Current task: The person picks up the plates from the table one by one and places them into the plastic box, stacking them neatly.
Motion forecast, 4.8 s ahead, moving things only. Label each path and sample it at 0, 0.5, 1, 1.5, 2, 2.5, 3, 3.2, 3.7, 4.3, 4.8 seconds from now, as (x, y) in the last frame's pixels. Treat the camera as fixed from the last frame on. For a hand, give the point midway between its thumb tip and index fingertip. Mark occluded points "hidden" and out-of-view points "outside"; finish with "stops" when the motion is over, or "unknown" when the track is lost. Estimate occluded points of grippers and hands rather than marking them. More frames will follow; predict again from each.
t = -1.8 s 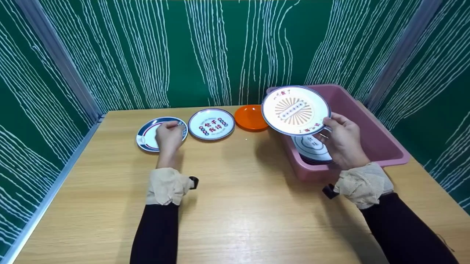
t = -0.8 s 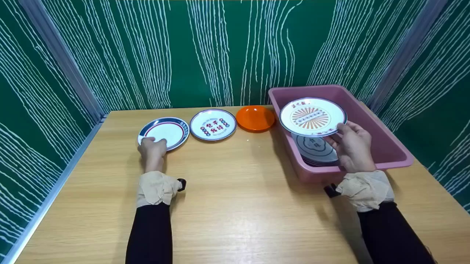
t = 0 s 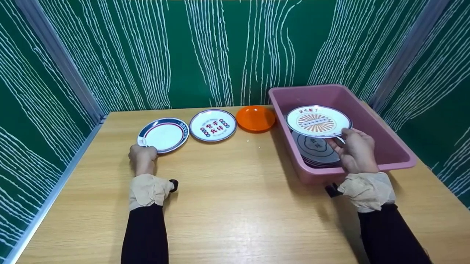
white plate with orange sunburst pattern: (318, 122) (320, 132) (318, 132) (321, 136) (321, 137) (320, 137) (325, 140) stops
white plate with dark teal rim and red ring: (164, 136) (164, 136) (163, 136) (164, 136) (164, 136) (164, 136) (163, 136) (162, 137) (159, 127) (172, 113) (184, 104)
left hand: (155, 149) (156, 151) (156, 151) (154, 151) (156, 152) (158, 152) (154, 149) (152, 145) (147, 132) (160, 114) (168, 104)
right hand: (351, 126) (347, 134) (346, 131) (340, 128) (343, 125) (344, 124) (346, 124) (348, 124) (350, 116) (334, 116) (331, 116)

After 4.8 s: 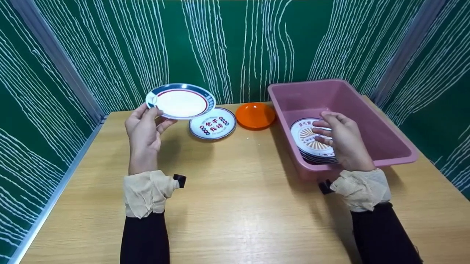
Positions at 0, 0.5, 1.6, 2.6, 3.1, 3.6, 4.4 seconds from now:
white plate with dark teal rim and red ring: (181, 102) (200, 97) (242, 107) (267, 116) (284, 115) (305, 111) (324, 116)
left hand: (165, 103) (182, 98) (222, 107) (247, 119) (241, 119) (222, 122) (214, 127)
right hand: (330, 112) (316, 113) (301, 113) (310, 117) (326, 111) (347, 106) (364, 109)

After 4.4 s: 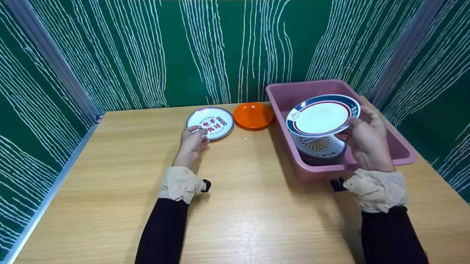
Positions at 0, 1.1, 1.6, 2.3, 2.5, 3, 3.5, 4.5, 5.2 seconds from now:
white plate with dark teal rim and red ring: (323, 116) (320, 129) (324, 132) (319, 136) stops
white plate with red Chinese characters: (210, 123) (210, 124) (210, 124) (210, 125) (209, 125) (210, 126) (210, 125) (212, 117) (232, 105)
left hand: (212, 127) (203, 134) (204, 136) (203, 138) (202, 138) (203, 137) (204, 130) (205, 115) (217, 105)
right hand: (363, 110) (356, 124) (355, 126) (355, 123) (354, 123) (351, 122) (359, 120) (356, 110) (343, 108)

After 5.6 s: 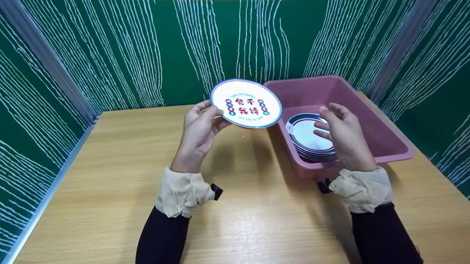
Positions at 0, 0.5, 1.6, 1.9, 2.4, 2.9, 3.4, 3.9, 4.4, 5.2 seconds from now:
white plate with red Chinese characters: (246, 104) (256, 106) (268, 107) (274, 107) (290, 104) (310, 102) (324, 106) (333, 115) (332, 122) (327, 130)
left hand: (227, 104) (236, 106) (246, 111) (252, 112) (253, 111) (244, 115) (237, 118) (232, 119) (233, 120) (243, 119)
right hand: (335, 103) (315, 106) (300, 113) (306, 112) (323, 106) (351, 100) (363, 101) (372, 107) (367, 114) (362, 120)

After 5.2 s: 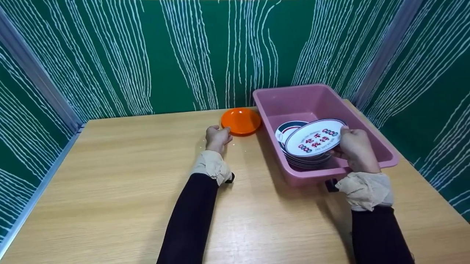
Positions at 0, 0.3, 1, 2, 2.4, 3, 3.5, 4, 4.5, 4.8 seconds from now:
white plate with red Chinese characters: (316, 138) (316, 139) hidden (305, 141) stops
small orange plate: (241, 121) (241, 121) (242, 118) (244, 119) (245, 120) (243, 122) (243, 106) (254, 102) (256, 99) (259, 95)
left hand: (234, 126) (238, 126) (239, 134) (238, 134) (237, 134) (230, 127) (229, 115) (233, 112) (235, 111) (238, 108)

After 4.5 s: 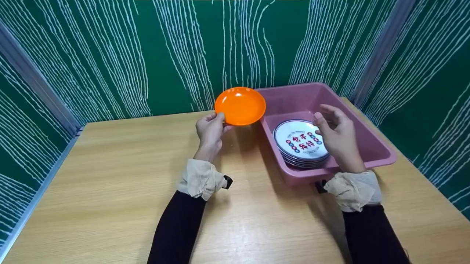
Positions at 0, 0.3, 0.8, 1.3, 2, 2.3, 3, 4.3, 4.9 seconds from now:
small orange plate: (240, 106) (243, 103) (257, 101) (273, 107) (291, 110) (296, 109) (307, 113) (311, 131) (312, 135)
left hand: (232, 112) (234, 109) (245, 107) (259, 114) (273, 120) (279, 128) (282, 140) stops
right hand: (327, 108) (326, 107) (311, 110) (307, 111) (322, 111) (327, 110) (339, 111) (339, 124) (341, 131)

